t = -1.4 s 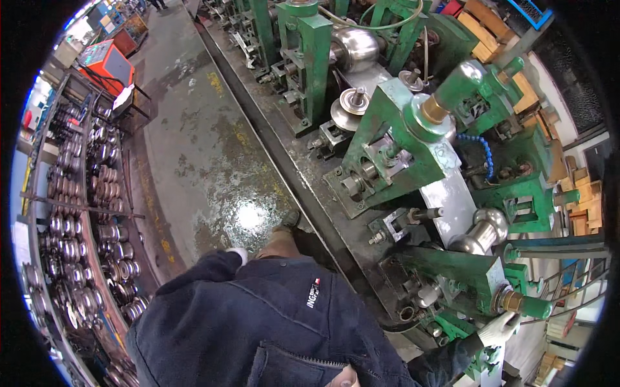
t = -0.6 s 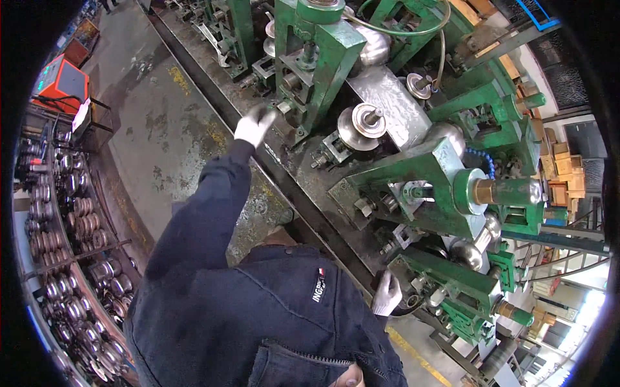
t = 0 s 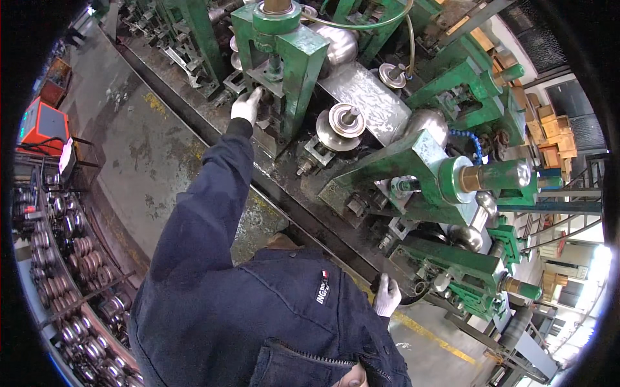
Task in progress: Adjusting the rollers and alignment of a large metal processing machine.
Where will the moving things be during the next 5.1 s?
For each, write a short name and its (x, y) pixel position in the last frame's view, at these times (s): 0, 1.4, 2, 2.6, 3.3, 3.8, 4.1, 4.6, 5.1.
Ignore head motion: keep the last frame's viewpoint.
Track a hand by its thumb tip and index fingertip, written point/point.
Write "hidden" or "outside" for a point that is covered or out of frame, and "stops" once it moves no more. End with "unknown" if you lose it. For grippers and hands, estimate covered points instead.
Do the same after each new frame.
left hand: (258, 88)/(253, 93) (263, 87)/(253, 91) (259, 92)/(255, 85) (260, 87)/(257, 92) (260, 86)/(255, 89) (257, 92)/(256, 86) (258, 91)/(257, 86) (254, 87)/(253, 96) (272, 158)/(270, 158)
right hand: (387, 276)/(383, 280) (383, 281)/(381, 282) (381, 280)/(380, 282) (381, 280)/(378, 282) (380, 280)/(378, 283) (379, 279)/(376, 282) (378, 279)/(375, 281) (374, 279)/(371, 280) (376, 263)/(376, 262)

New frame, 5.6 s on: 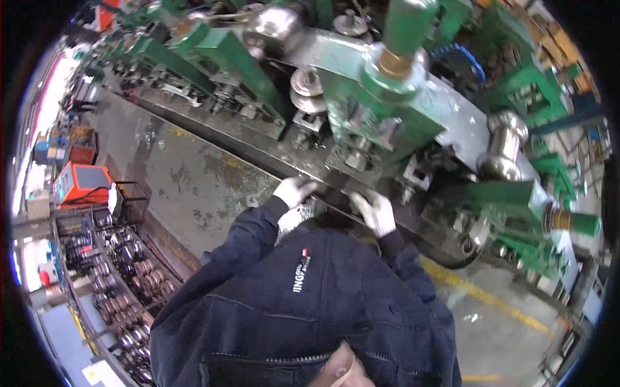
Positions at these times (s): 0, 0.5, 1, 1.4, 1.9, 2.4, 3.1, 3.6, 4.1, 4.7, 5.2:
left hand: (315, 186)/(308, 181) (274, 204)/(270, 207) (265, 209)/(261, 213) (266, 204)/(261, 206) (263, 204)/(259, 205) (262, 204)/(259, 208) (262, 204)/(258, 209) (278, 199)/(273, 200) (284, 201)/(277, 202) (288, 216)/(281, 219) (281, 209)/(274, 210)
right hand: (357, 197)/(356, 193) (361, 152)/(358, 148) (355, 147)/(349, 142) (367, 148)/(356, 146) (369, 147)/(360, 141) (372, 145)/(360, 139) (368, 151)/(357, 155) (431, 235)/(426, 231) (474, 227)/(484, 232) (489, 238)/(480, 227) (486, 233)/(478, 225)

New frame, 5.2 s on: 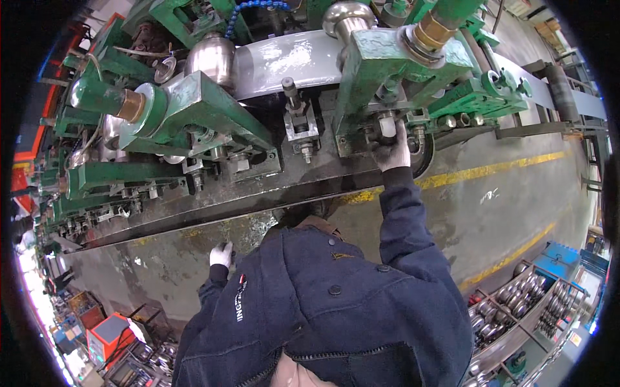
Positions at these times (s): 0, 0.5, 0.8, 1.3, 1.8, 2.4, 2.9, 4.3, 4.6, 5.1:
white work glove with dark palm and orange cuff: hidden hidden hidden hidden hidden hidden hidden (124, 246) (115, 245) (109, 259)
left hand: (229, 243)/(227, 247) (230, 240)/(230, 246) (230, 243)/(228, 247) (243, 249)/(241, 253) (236, 257)/(236, 260) (217, 273)/(221, 275) (216, 291)/(222, 295) (112, 250)/(118, 250) (102, 245)/(108, 247) (101, 256)/(105, 256)
right hand: (402, 122)/(388, 122) (407, 123)/(390, 119) (405, 121)/(384, 121) (364, 158)/(355, 160) (302, 187)/(305, 190) (249, 209)/(259, 204) (215, 229)/(225, 222) (116, 243)/(117, 250) (111, 240)/(113, 242) (94, 206)/(97, 184)

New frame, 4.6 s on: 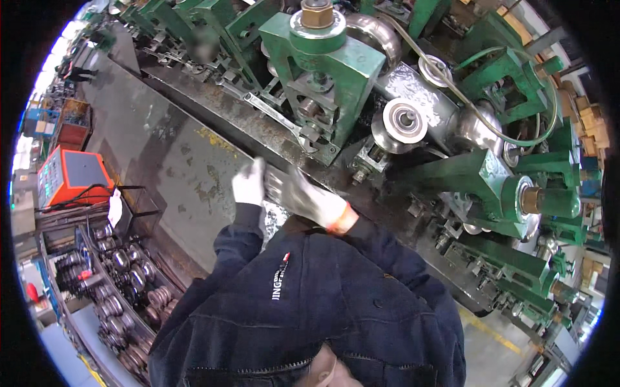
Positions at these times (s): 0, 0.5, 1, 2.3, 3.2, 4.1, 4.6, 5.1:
white work glove with dark palm and orange cuff: (302, 197) (237, 181) (217, 191) (221, 183) (223, 177) (226, 174) (227, 178) (244, 175)
left hand: (259, 161)/(259, 168) (222, 160)/(227, 167) (212, 171)/(215, 174) (210, 163)/(211, 167) (214, 159)/(217, 164) (217, 157)/(221, 162) (216, 159)/(219, 164) (240, 151)/(241, 160)
right hand: (317, 194)/(302, 191) (338, 118)/(376, 108) (330, 108)/(363, 99) (340, 110)/(365, 104) (321, 110)/(314, 114) (319, 111)/(306, 118) (313, 108)/(302, 117) (421, 227)/(416, 225)

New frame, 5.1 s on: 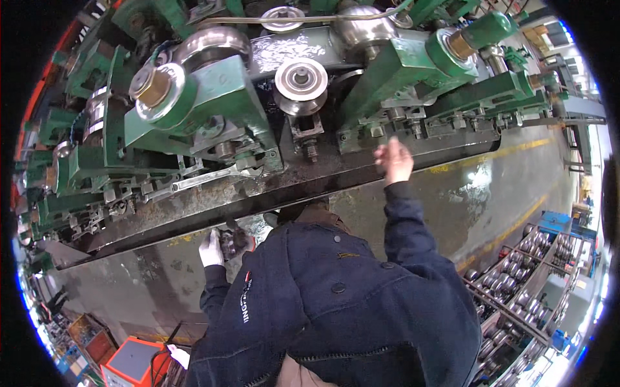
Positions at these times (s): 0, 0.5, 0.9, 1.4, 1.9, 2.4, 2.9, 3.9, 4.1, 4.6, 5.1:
white work glove with dark palm and orange cuff: (234, 241) (246, 235) (249, 234) (247, 234) (247, 235) (248, 235) (240, 249) stops
left hand: (212, 229)/(220, 234) (224, 224)/(228, 227) (225, 224)/(231, 227) (225, 225)/(231, 227) (224, 225)/(230, 228) (226, 228)/(230, 230) (218, 244)/(222, 246) (214, 252)/(220, 251) stops
right hand: (394, 140)/(387, 141) (391, 116)/(391, 117) (391, 112)/(388, 118) (394, 112)/(388, 117) (393, 112)/(387, 118) (396, 118)/(381, 127) (230, 154)/(231, 163) (224, 147)/(225, 155) (225, 147)/(225, 156) (223, 150)/(221, 161) (222, 150)/(220, 162)

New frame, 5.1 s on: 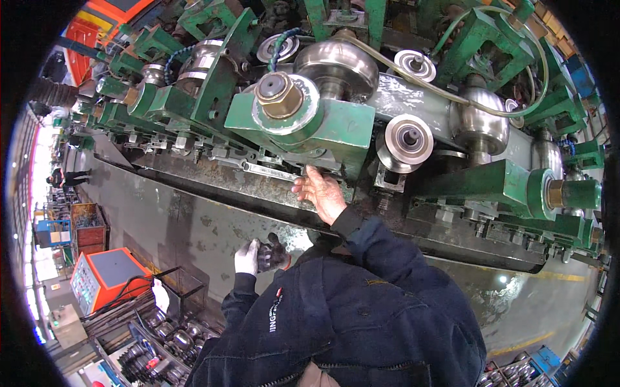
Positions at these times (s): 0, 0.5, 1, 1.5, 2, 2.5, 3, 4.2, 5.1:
white work glove with dark palm and orange cuff: (272, 254) (274, 254) (275, 255) (280, 256) (284, 257) (275, 265) hidden hidden (280, 280)
left hand: (254, 242)/(260, 246) (256, 240)/(260, 245) (256, 241)/(261, 246) (262, 242)/(266, 245) (265, 241)/(266, 244) (256, 250)/(258, 253) (257, 248)/(252, 252) (258, 254)/(254, 253) (265, 272)/(268, 278)
right hand: (311, 168)/(303, 176) (310, 169)/(302, 178) (310, 170)/(302, 178) (315, 183)/(308, 188) (335, 180)/(358, 130) (329, 173)/(352, 139) (333, 164)/(353, 139) (339, 159)/(353, 141) (330, 170)/(355, 136)

